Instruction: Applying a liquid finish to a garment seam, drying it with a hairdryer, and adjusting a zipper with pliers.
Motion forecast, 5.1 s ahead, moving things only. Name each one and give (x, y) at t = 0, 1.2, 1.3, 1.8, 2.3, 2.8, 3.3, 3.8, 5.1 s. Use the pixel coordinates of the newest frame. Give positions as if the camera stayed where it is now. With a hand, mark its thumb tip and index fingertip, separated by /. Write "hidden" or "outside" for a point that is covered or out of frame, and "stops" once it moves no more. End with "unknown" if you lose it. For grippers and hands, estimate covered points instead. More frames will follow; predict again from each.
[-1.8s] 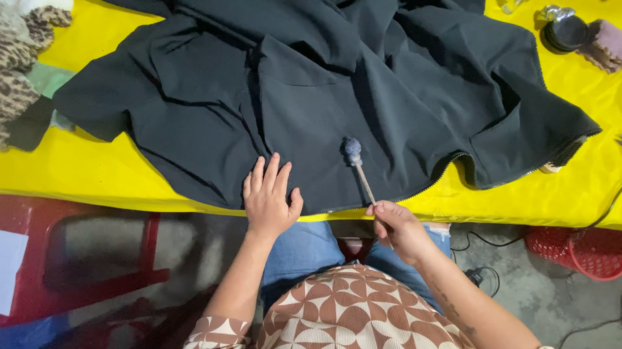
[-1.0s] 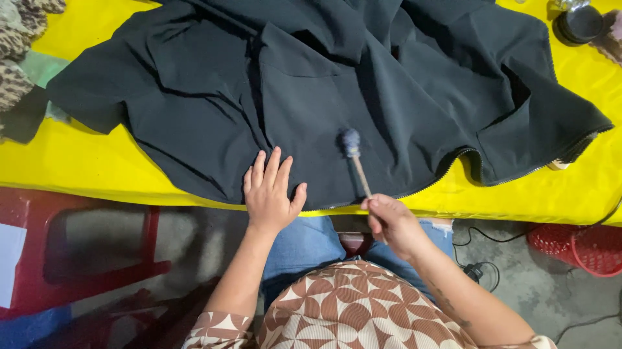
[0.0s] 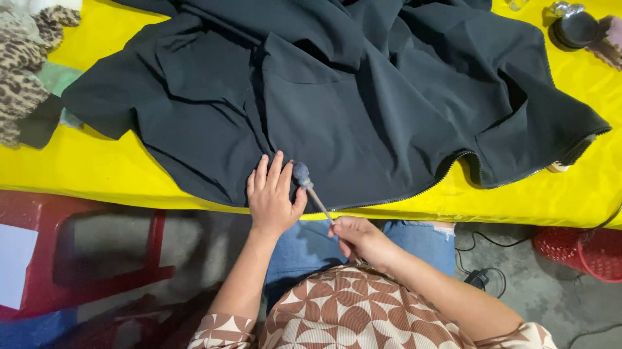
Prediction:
stick swab with blue-gray cloth tip: (315, 196) (374, 177) (349, 181) (366, 181) (328, 195) (334, 186) (364, 175) (340, 179) (323, 198)
right hand: (337, 225)/(331, 236) (383, 208)/(373, 217) (365, 213)/(358, 225) (378, 210)/(371, 220) (348, 221)/(342, 234) (354, 216)/(346, 229) (377, 205)/(368, 216) (358, 208)/(349, 216) (345, 225)/(341, 239)

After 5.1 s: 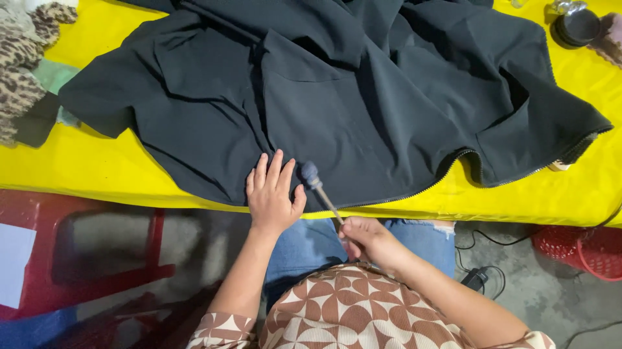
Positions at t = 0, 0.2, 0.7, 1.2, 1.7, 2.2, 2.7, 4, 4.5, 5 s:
stick swab with blue-gray cloth tip: (324, 197) (332, 195) (344, 185) (359, 187) (323, 199) (362, 181) (352, 191) (326, 202) (368, 185) (360, 183)
right hand: (345, 224)/(341, 238) (353, 222)/(347, 236) (362, 217)/(354, 228) (377, 216)/(370, 226) (345, 226)/(340, 238) (375, 212)/(369, 224) (373, 219)/(367, 231) (347, 227)/(343, 240) (381, 215)/(374, 227) (378, 211)/(370, 224)

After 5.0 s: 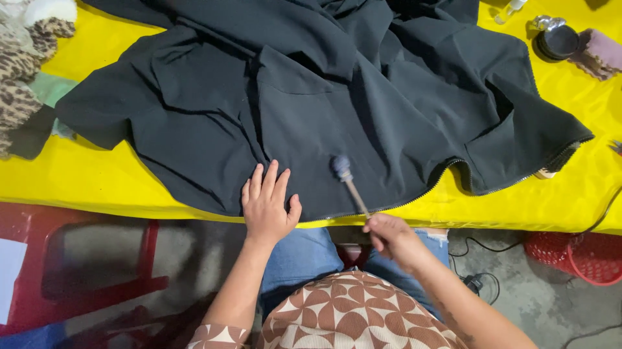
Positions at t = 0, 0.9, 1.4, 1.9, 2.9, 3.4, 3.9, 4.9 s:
stick swab with blue-gray cloth tip: (354, 192) (363, 184) (329, 195) (342, 199) (340, 201) (335, 199) (317, 218) (344, 205)
right hand: (371, 219)/(364, 232) (377, 213)/(370, 225) (349, 221)/(343, 234) (353, 230)/(355, 241) (344, 230)/(341, 230) (341, 235)/(336, 230) (333, 248)/(333, 259) (348, 238)/(343, 227)

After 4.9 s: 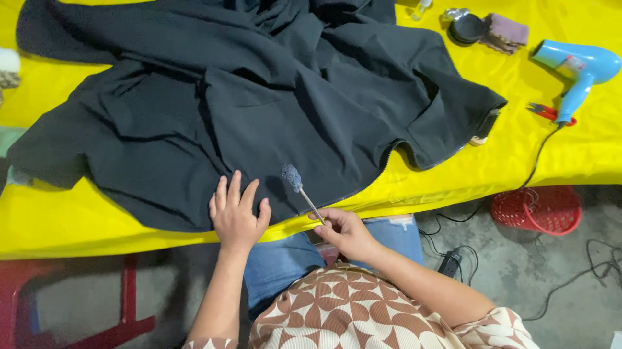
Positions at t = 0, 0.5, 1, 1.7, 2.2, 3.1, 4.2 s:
stick swab with blue-gray cloth tip: (307, 199) (304, 193) (293, 205) (291, 202) (291, 203) (301, 199) (308, 190)
right hand: (315, 229)/(310, 220) (311, 219)/(305, 209) (308, 222)/(296, 200) (308, 215)/(295, 200) (313, 221)/(300, 203) (319, 217)/(305, 199) (326, 212)/(315, 195)

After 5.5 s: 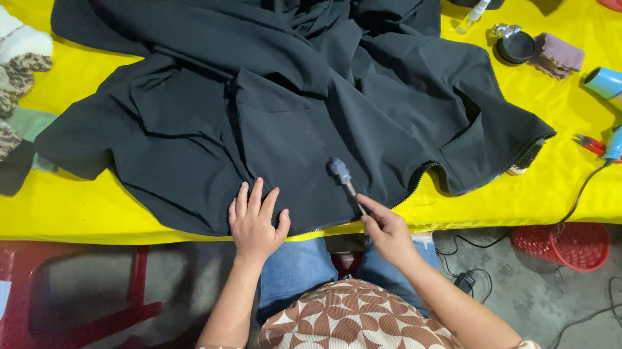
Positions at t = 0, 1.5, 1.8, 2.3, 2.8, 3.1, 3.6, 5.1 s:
stick swab with blue-gray cloth tip: (352, 191) (325, 199) (347, 190) (321, 209) (305, 212) (340, 200) (309, 207) (316, 209)
right hand: (364, 221)/(355, 198) (345, 226)/(334, 207) (362, 220)/(354, 201) (343, 232)/(331, 215) (331, 233)/(318, 218) (358, 223)/(347, 206) (332, 230)/(320, 215) (338, 231)/(326, 216)

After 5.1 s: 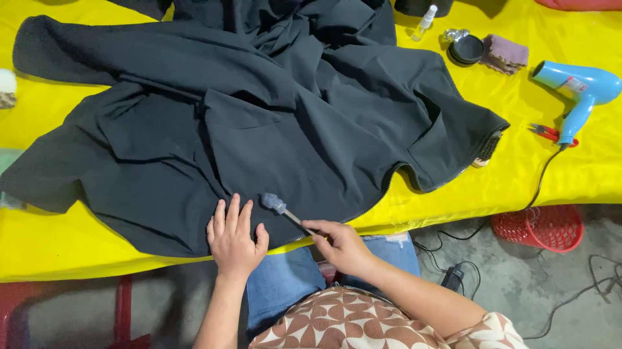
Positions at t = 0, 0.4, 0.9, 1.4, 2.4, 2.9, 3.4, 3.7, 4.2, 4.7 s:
stick swab with blue-gray cloth tip: (294, 218) (328, 193) (308, 212) (295, 217) (314, 215) (291, 228) (324, 207) (293, 225) (312, 215) (326, 208)
right hand: (317, 237)/(304, 224) (344, 218)/(334, 203) (330, 235)/(319, 221) (319, 237)/(307, 224) (334, 235)/(325, 222) (317, 246)/(305, 235) (342, 231)/(332, 217) (318, 243)/(305, 232) (332, 236)/(322, 224) (346, 231)/(337, 217)

